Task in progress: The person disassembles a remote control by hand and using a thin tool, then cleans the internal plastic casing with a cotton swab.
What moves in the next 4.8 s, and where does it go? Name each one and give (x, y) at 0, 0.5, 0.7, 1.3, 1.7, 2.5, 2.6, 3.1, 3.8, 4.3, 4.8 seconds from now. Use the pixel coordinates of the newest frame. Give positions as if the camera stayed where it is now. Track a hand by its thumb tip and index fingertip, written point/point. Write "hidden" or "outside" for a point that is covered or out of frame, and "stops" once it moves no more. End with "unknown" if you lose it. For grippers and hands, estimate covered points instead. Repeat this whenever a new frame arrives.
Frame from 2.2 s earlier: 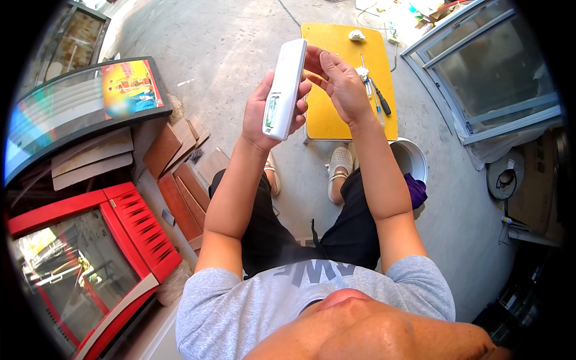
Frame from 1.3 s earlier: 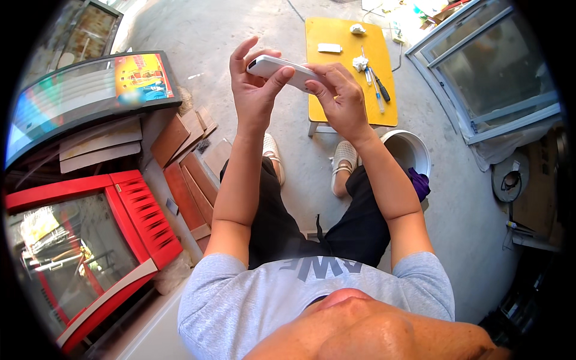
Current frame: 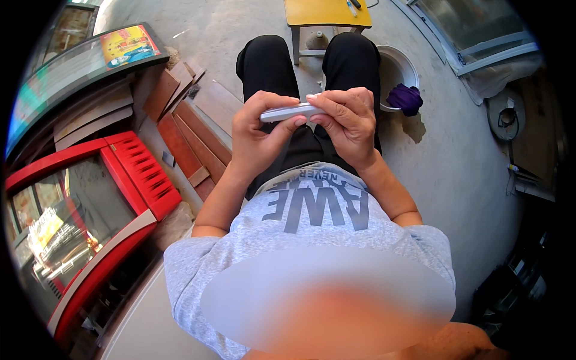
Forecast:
white remote control: (295, 112) (289, 125) (286, 114) (293, 106) (295, 112) (288, 115) (287, 116) (288, 109) (286, 121) (284, 119) (284, 116)
left hand: (298, 120)/(293, 103) (297, 127)/(284, 114) (287, 115)/(279, 106) (279, 118)/(269, 102) (290, 125)/(284, 106) (292, 124)/(282, 108) (295, 124)/(283, 111) (291, 113)/(276, 97) (292, 131)/(278, 116) (291, 125)/(275, 113) (282, 130)/(264, 123)
right hand: (312, 117)/(310, 99) (305, 125)/(304, 111) (298, 113)/(298, 97) (313, 114)/(321, 92) (307, 121)/(311, 97) (301, 120)/(298, 101) (300, 120)/(299, 102) (305, 112)/(303, 98) (297, 126)/(295, 110) (293, 121)/(293, 107) (291, 124)/(295, 107)

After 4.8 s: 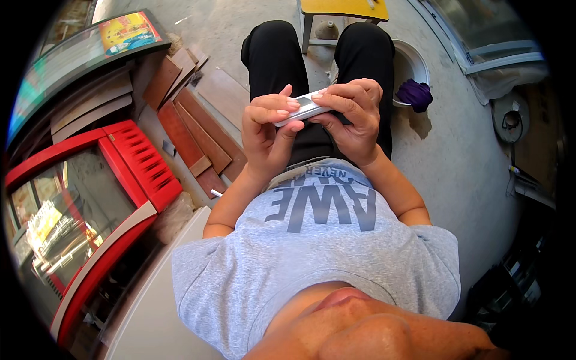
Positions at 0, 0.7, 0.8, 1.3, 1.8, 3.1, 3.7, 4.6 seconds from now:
white remote control: (304, 108) (288, 74) (283, 73) (273, 94) (287, 84) (270, 94) (258, 93) (271, 84)
thin blue-handled screwdriver: outside outside outside outside (339, 51) (298, 104) (290, 104) (309, 81)
left hand: (302, 124)/(282, 114) (290, 73)/(272, 54) (265, 65)/(260, 52) (256, 76)/(262, 66) (276, 65)/(290, 53) (227, 81)/(268, 58) (219, 98)/(244, 58) (300, 106)/(252, 70)
right hand: (310, 117)/(316, 99) (309, 82)/(307, 64) (324, 66)/(321, 48) outside/(369, 2) (345, 53)/(333, 53) (312, 116)/(303, 98) (310, 120)/(293, 103) (325, 99)/(313, 81)

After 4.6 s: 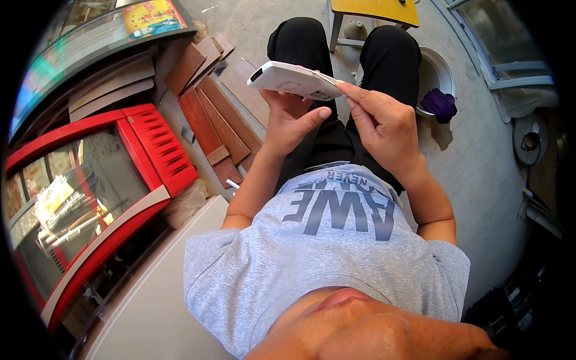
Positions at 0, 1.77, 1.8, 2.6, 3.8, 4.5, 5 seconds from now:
white remote control: (295, 82) (275, 92) (276, 92) (283, 94) (277, 91) (290, 95) (286, 96)
thin blue-handled screwdriver: (335, 84) (321, 112) (321, 112) (323, 113) (312, 113) (296, 132) (318, 112)
left hand: (324, 107)/(277, 66) (273, 104)/(269, 53) (275, 105)/(269, 54) (285, 107)/(277, 72) (273, 108)/(273, 68) (279, 108)/(286, 71) (275, 110)/(284, 72)
right hand: (349, 103)/(338, 84) (345, 131)/(332, 115) (345, 130)/(332, 115) (339, 127)/(330, 117) (331, 135)/(319, 119) (316, 142)/(302, 130) (333, 127)/(318, 111)

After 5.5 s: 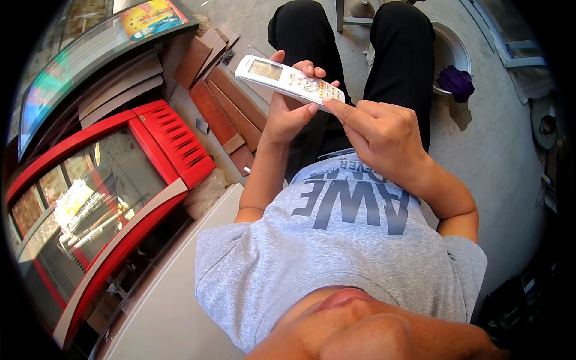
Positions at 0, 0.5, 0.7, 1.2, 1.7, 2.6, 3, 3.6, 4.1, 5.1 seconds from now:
white remote control: (290, 83) (293, 82) (293, 84) (300, 88) (306, 89) (311, 90) (308, 83) (302, 60) (282, 47) (310, 35)
thin blue-handled screwdriver: (322, 104) (321, 101) (320, 102) (318, 106) (314, 106) (314, 107) (316, 98) hidden hidden (314, 49)
left hand: (316, 109)/(285, 50) (324, 102)/(285, 52) (323, 106)/(286, 54) (330, 114)/(295, 61) (335, 117)/(300, 60) (344, 122)/(311, 64) (344, 107)/(311, 57) (315, 68)/(288, 46) (287, 51)/(265, 35) (306, 46)/(304, 31)
right hand: (347, 119)/(326, 99) (346, 118)/(332, 101) (345, 120)/(329, 102) (342, 122)/(327, 104) (341, 122)/(323, 106) (339, 121)/(321, 105) (339, 111)/(322, 95) (327, 97)/(314, 70) (292, 83)/(286, 54) (323, 57)/(315, 48)

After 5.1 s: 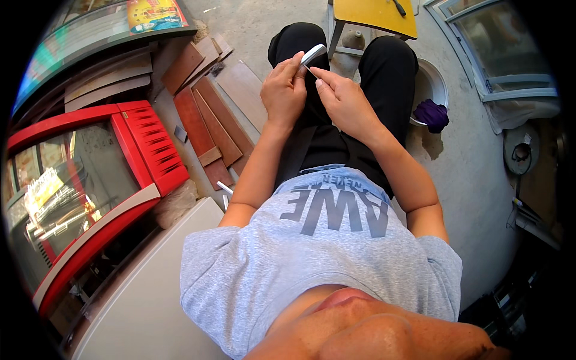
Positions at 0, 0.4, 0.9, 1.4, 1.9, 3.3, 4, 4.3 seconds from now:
white remote control: (308, 58) (309, 61) (310, 62) (312, 64) (311, 64) (315, 69) (303, 81) (310, 80)
thin blue-handled screwdriver: (311, 72) (335, 62) (321, 69) (320, 69) (316, 66) (335, 49) (319, 65) (319, 85)
left hand: (303, 68)/(303, 55) (300, 67)/(301, 58) (305, 70)/(302, 56) (310, 74)/(308, 60) (306, 70)/(304, 58) (310, 75)/(314, 62) (303, 91)/(297, 78) (304, 92)/(297, 77)
right hand: (319, 80)/(311, 71) (340, 72)/(329, 63) (337, 81)/(328, 71) (336, 79)/(331, 74) (331, 78)/(320, 68) (321, 65)/(334, 55) (331, 74)/(324, 65) (330, 88)/(326, 82)

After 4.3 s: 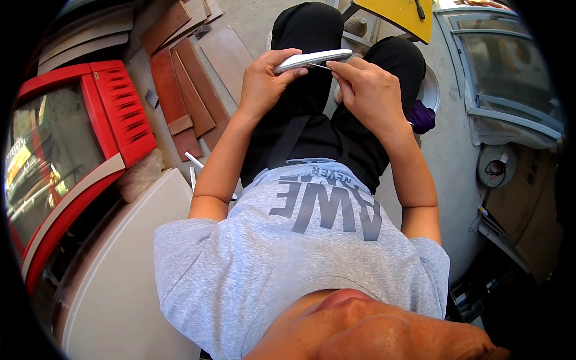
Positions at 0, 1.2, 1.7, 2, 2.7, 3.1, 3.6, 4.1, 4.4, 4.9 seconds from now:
white remote control: (312, 59) (310, 53) (296, 51) (295, 52) (304, 56) (306, 59) (309, 61) (313, 60) (316, 61) (312, 68)
thin blue-handled screwdriver: (325, 67) (318, 60) (307, 47) (304, 48) (310, 62) (311, 68) (318, 70) (362, 51) (324, 50) (320, 59)
left hand: (303, 71)/(298, 54) (302, 62)/(298, 47) (293, 54)/(294, 45) (290, 56)/(292, 45) (295, 67)/(295, 51) (296, 68)/(297, 54) (297, 69)/(301, 53) (298, 64)/(301, 52) (304, 69)/(308, 56) (305, 73)/(310, 61)
right hand: (337, 74)/(333, 66) (326, 66)/(326, 67) (316, 53)/(316, 49) (312, 44)/(313, 43) (319, 65)/(319, 65) (318, 72)/(319, 73) (325, 74)/(320, 70) (372, 61)/(372, 59) (325, 61)/(325, 47) (315, 71)/(319, 61)

